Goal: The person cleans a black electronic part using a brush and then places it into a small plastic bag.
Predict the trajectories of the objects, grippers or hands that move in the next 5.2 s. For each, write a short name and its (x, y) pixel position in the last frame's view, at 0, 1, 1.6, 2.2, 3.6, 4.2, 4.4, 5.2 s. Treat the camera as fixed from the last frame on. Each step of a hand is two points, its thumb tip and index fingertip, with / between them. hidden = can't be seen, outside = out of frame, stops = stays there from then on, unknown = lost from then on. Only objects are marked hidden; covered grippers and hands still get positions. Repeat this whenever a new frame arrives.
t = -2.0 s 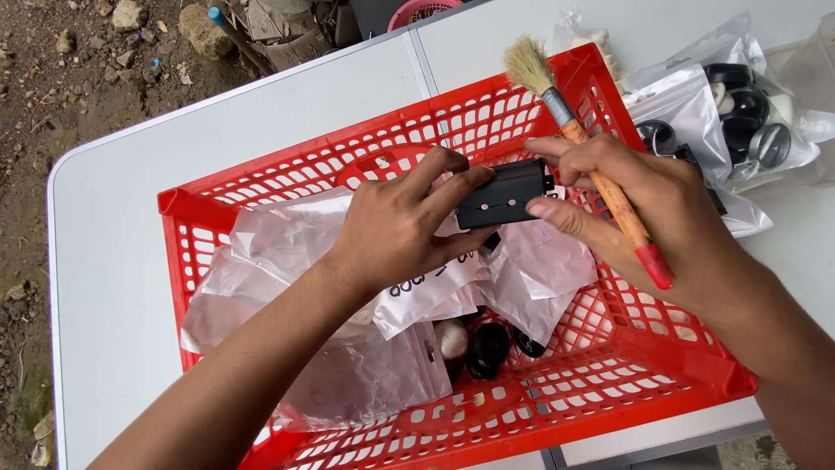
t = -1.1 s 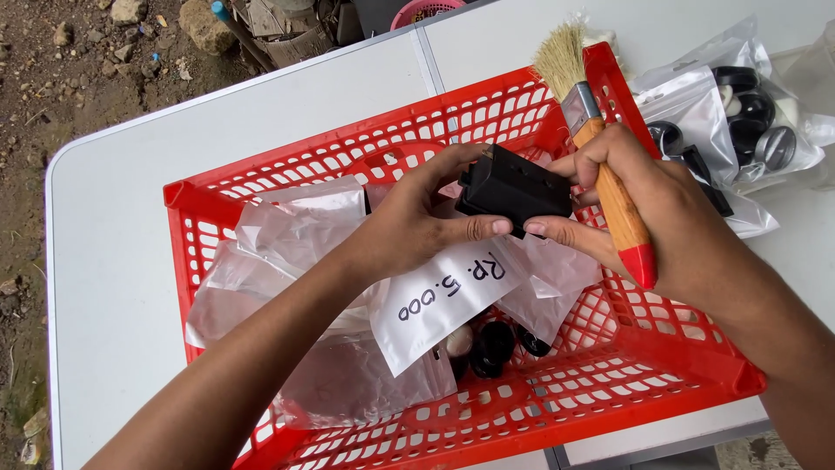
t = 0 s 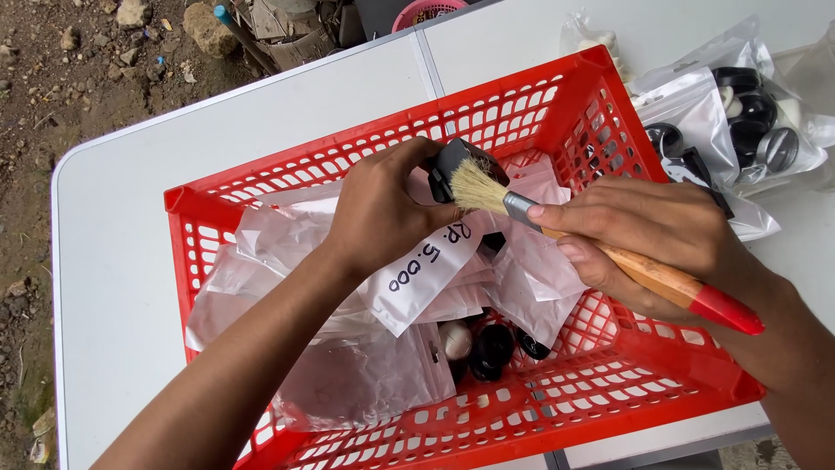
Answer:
black plastic battery holder: (459, 164) (472, 173) (476, 144) (480, 152) (477, 169) (476, 152) (463, 137) (451, 145)
wooden paintbrush with red tip: (600, 245) (588, 251) (618, 218) (625, 231) (603, 216) (669, 204) (662, 208) (675, 186)
small plastic bag marked Rp. 5.000: (424, 261) (432, 263) (446, 256) (439, 260) (429, 253) (432, 253) (418, 249) (414, 238)
left hand: (462, 215)/(445, 153) (459, 200)/(463, 155) (439, 191)/(458, 128) (455, 199)/(462, 132) (455, 193)/(470, 153) (451, 180)/(446, 130) (441, 164)/(436, 113) (425, 155)/(436, 119)
right hand: (565, 240)/(545, 218) (562, 252)/(540, 236) (591, 227)/(564, 185) (591, 226)/(562, 201) (576, 199)/(604, 223) (670, 172)/(631, 174) (655, 192)/(622, 171) (685, 197)/(658, 163)

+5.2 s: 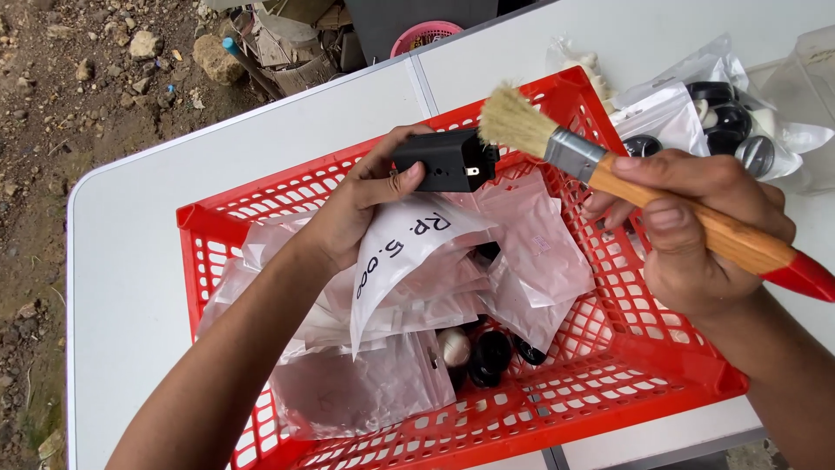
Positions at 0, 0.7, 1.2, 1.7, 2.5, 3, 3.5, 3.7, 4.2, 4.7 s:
black plastic battery holder: (444, 161) (440, 159) (439, 174) (430, 198) (432, 202) (438, 203) (444, 214) (446, 216) (444, 212) (450, 207)
wooden paintbrush with red tip: (646, 193) (637, 199) (616, 256) (608, 233) (584, 241) (593, 241) (588, 261) (553, 259) (595, 256) (606, 184)
small plastic bag marked Rp. 5.000: (411, 248) (412, 250) (405, 259) (410, 268) (416, 270) (419, 273) (416, 278) (417, 278) (420, 277) (425, 278)
left hand: (419, 170)/(430, 138) (418, 156)/(441, 165) (415, 145)/(438, 188) (430, 159)/(430, 182) (428, 162)/(434, 195) (426, 160)/(412, 203) (433, 180)/(405, 216) (441, 183)/(402, 221) (437, 170)/(416, 220) (441, 157)/(402, 207)
right hand: (654, 203)/(631, 173) (637, 190)/(601, 178) (588, 246)/(561, 233) (576, 232)/(565, 209) (556, 249)/(542, 228) (564, 229)/(550, 222) (552, 258)/(545, 247) (526, 273)/(518, 257) (558, 259)/(545, 247) (587, 203)/(565, 153)

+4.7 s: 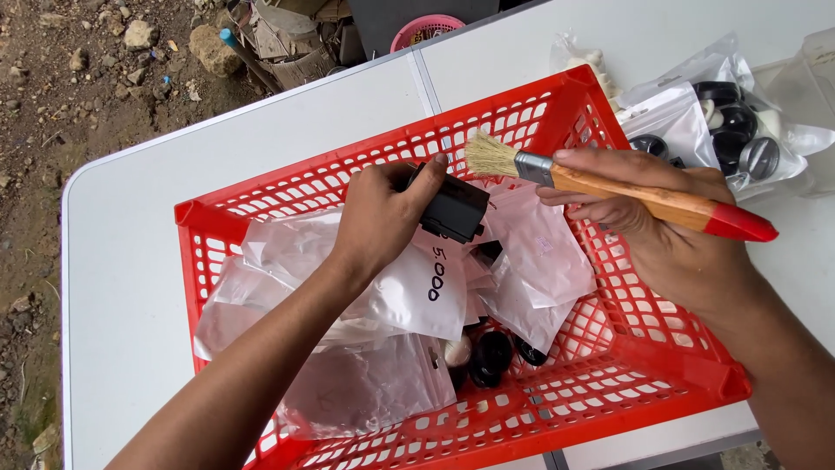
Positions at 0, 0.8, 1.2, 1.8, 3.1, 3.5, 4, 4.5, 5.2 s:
black plastic battery holder: (453, 208) (506, 198) (456, 188) (466, 212) (456, 234) (461, 217) (463, 208) (471, 213) (493, 204)
wooden paintbrush with red tip: (613, 187) (601, 156) (653, 183) (572, 230) (630, 218) (641, 217) (546, 251) (544, 253) (587, 199)
small plastic bag marked Rp. 5.000: (427, 279) (510, 273) (445, 263) (446, 270) (466, 169) (468, 168) (460, 170) (469, 169) (453, 258)
left hand: (444, 157)/(404, 207) (502, 229)/(506, 216) (441, 191)/(424, 211) (440, 203)/(432, 218) (415, 215)/(443, 208) (429, 207)/(449, 187) (427, 185)/(446, 146) (440, 178)/(465, 167) (480, 245)/(475, 156)
right hand: (593, 206)/(571, 155) (554, 220)/(593, 187) (690, 168)/(615, 145) (549, 244)/(525, 208) (648, 204)/(601, 196) (649, 187)/(606, 196) (527, 284)/(513, 246) (527, 282)/(509, 253) (565, 197)/(562, 174)

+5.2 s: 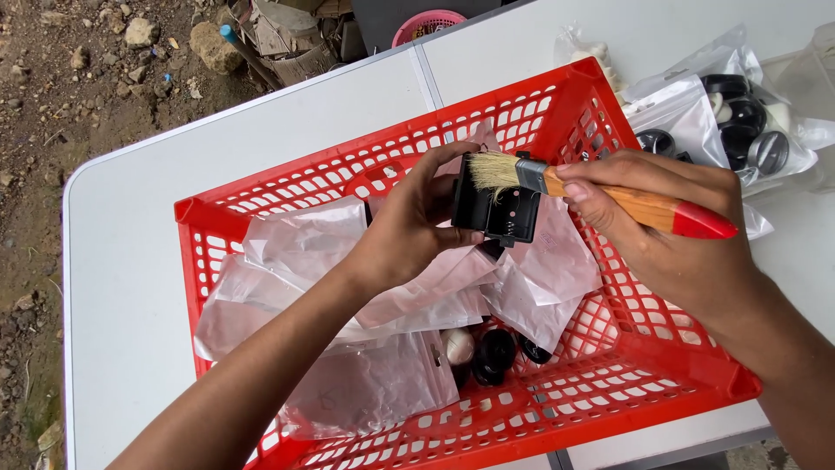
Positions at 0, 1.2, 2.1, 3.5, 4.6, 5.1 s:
black plastic battery holder: (497, 200) (502, 187) (507, 198) (484, 188) (459, 154) (443, 147)
wooden paintbrush with red tip: (594, 193) (612, 246) (613, 214) (569, 231) (636, 208) (566, 235)
small plastic bag marked Rp. 5.000: (457, 255) (458, 256) (460, 261) (459, 253) (467, 206) (444, 196)
left hand: (484, 241)/(479, 151) (490, 233)/(473, 150) (490, 236)/(478, 150) (457, 224)/(465, 158) (437, 192)/(419, 124) (405, 182)/(401, 115)
right hand: (572, 191)/(569, 168) (592, 224)/(563, 230) (597, 212)/(582, 192) (544, 249)/(536, 224) (626, 175)/(606, 200) (539, 233)/(540, 181)

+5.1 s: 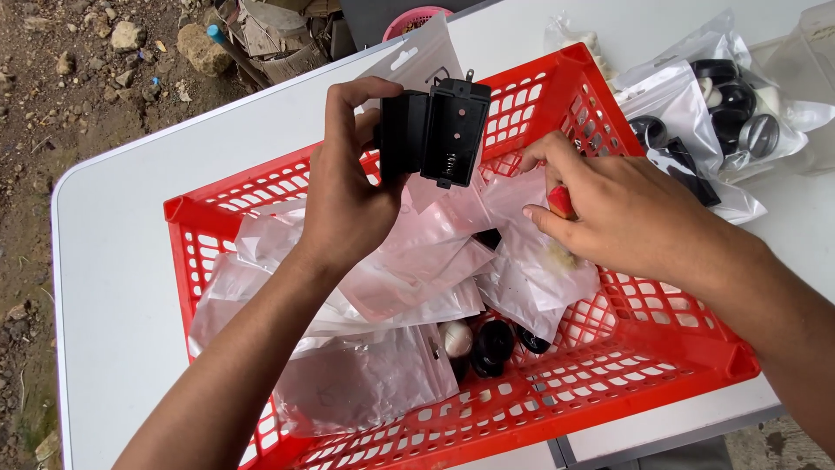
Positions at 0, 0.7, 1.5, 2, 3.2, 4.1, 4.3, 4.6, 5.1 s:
black plastic battery holder: (434, 133) (423, 121) (478, 137) (497, 164) (537, 112) (564, 219) (557, 219) (550, 219) (550, 217)
wooden paintbrush with red tip: (561, 219) (560, 275) stops
small plastic bag marked Rp. 5.000: (437, 183) (433, 182) (465, 185) (462, 209) (441, 191) (447, 198) (463, 207) (465, 209) (430, 170)
left hand: (397, 170)/(390, 100) (406, 167)/(372, 89) (455, 168)/(446, 111) (479, 202)/(461, 132) (407, 186)/(423, 164) (408, 188)/(431, 179) (466, 184)/(437, 190) (482, 185)/(476, 208) (483, 191)/(486, 194)
right hand: (534, 219)/(533, 166) (480, 206)/(453, 128) (496, 192)/(481, 76) (506, 215)/(456, 119) (539, 143)/(520, 93) (491, 199)/(515, 215) (494, 216)/(499, 213) (497, 223)/(498, 217) (491, 202)/(488, 206)

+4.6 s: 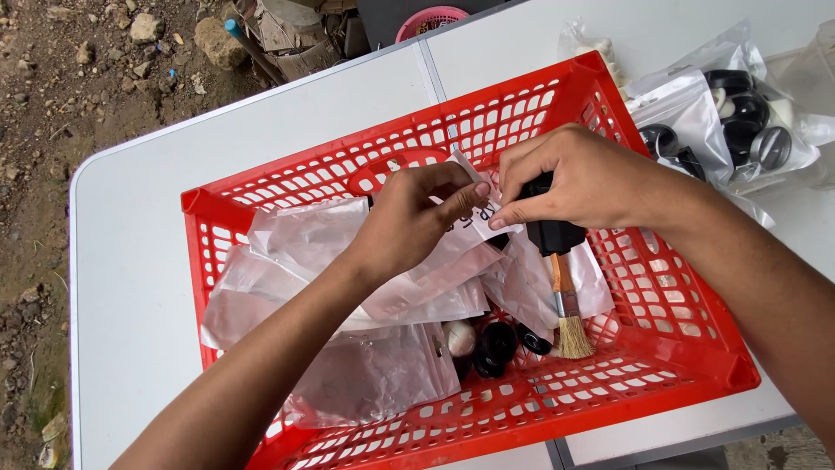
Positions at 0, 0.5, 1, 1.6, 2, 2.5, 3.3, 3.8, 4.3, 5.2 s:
black plastic battery holder: (553, 225) (553, 223) (550, 222) (544, 194) (544, 195) (541, 176) (541, 188) (555, 156) (574, 234) (581, 232)
small plastic bag marked Rp. 5.000: (470, 211) (437, 173) (457, 187) (458, 169) (460, 168) (465, 194) (467, 216) (466, 188) (469, 193) (483, 194)
left hand: (488, 189)/(480, 211) (488, 195)/(490, 198) (479, 179)/(457, 107) (491, 180)/(467, 220) (486, 190)/(472, 210) (490, 179)/(448, 190) (486, 291)/(495, 152) (509, 252)/(471, 128) (528, 240)/(473, 142) (504, 220)/(495, 184)
right hand: (501, 227)/(502, 221) (496, 206)/(493, 210) (504, 206)/(510, 208) (505, 213)/(509, 171) (498, 213)/(508, 166) (514, 186)/(496, 171) (478, 206)/(491, 203) (489, 194)/(522, 114) (485, 207)/(480, 203) (498, 197)/(505, 203)

